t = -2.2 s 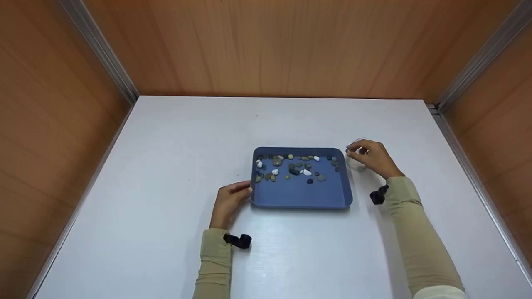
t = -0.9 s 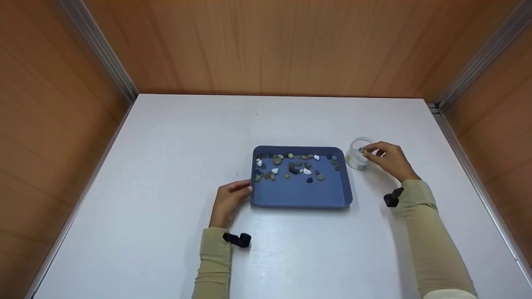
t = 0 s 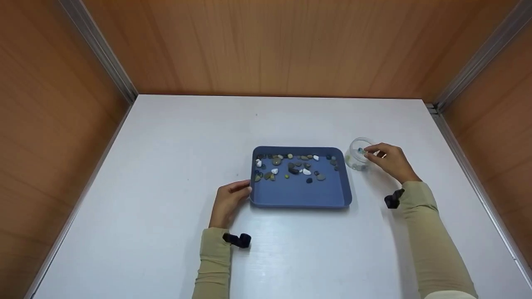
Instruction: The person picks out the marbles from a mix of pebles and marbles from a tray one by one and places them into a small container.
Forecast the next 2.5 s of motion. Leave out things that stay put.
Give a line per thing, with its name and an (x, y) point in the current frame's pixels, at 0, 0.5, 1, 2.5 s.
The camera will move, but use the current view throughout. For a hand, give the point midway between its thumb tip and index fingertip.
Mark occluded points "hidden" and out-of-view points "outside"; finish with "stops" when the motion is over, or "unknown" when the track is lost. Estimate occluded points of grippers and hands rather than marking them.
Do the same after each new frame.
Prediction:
right hand: (361, 154) (359, 151) (353, 148) (312, 145)

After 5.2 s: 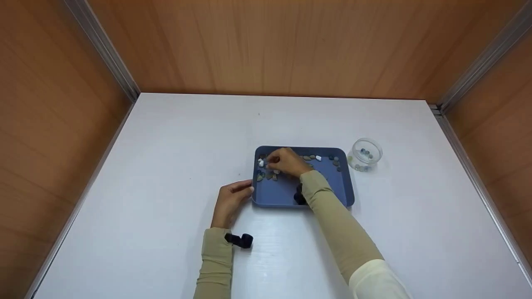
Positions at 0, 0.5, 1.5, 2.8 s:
blue-green glass marble: (266, 166) (266, 165) (267, 166) (278, 160)
right hand: (262, 165) (261, 167) (263, 167) (275, 161)

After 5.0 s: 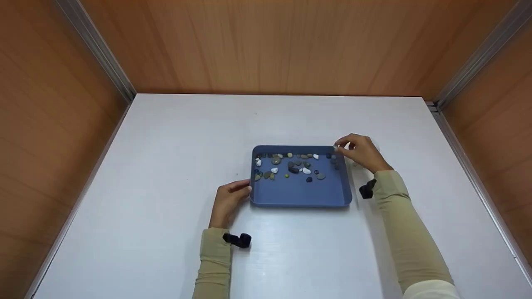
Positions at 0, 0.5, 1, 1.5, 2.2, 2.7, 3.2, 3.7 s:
blue-green glass marble: (336, 147) (351, 145) (358, 147) (361, 147) hidden hidden hidden hidden
right hand: (332, 148) (347, 147) (354, 148) (358, 148) (359, 147) (355, 148) (346, 149) (335, 148)

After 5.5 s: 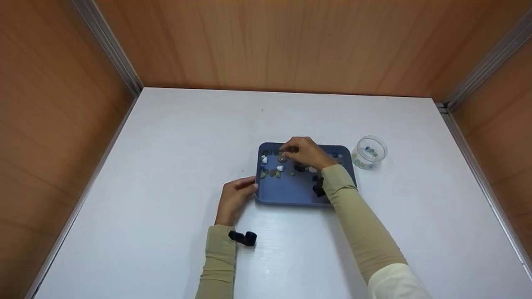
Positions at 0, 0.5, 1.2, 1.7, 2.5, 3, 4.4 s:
pale green glass marble: (267, 171) (267, 171) (267, 171) (266, 170) (267, 170) (268, 169) (290, 156)
right hand: (278, 154) (267, 159) (263, 168) (262, 172) (263, 172) (264, 170) (286, 157)

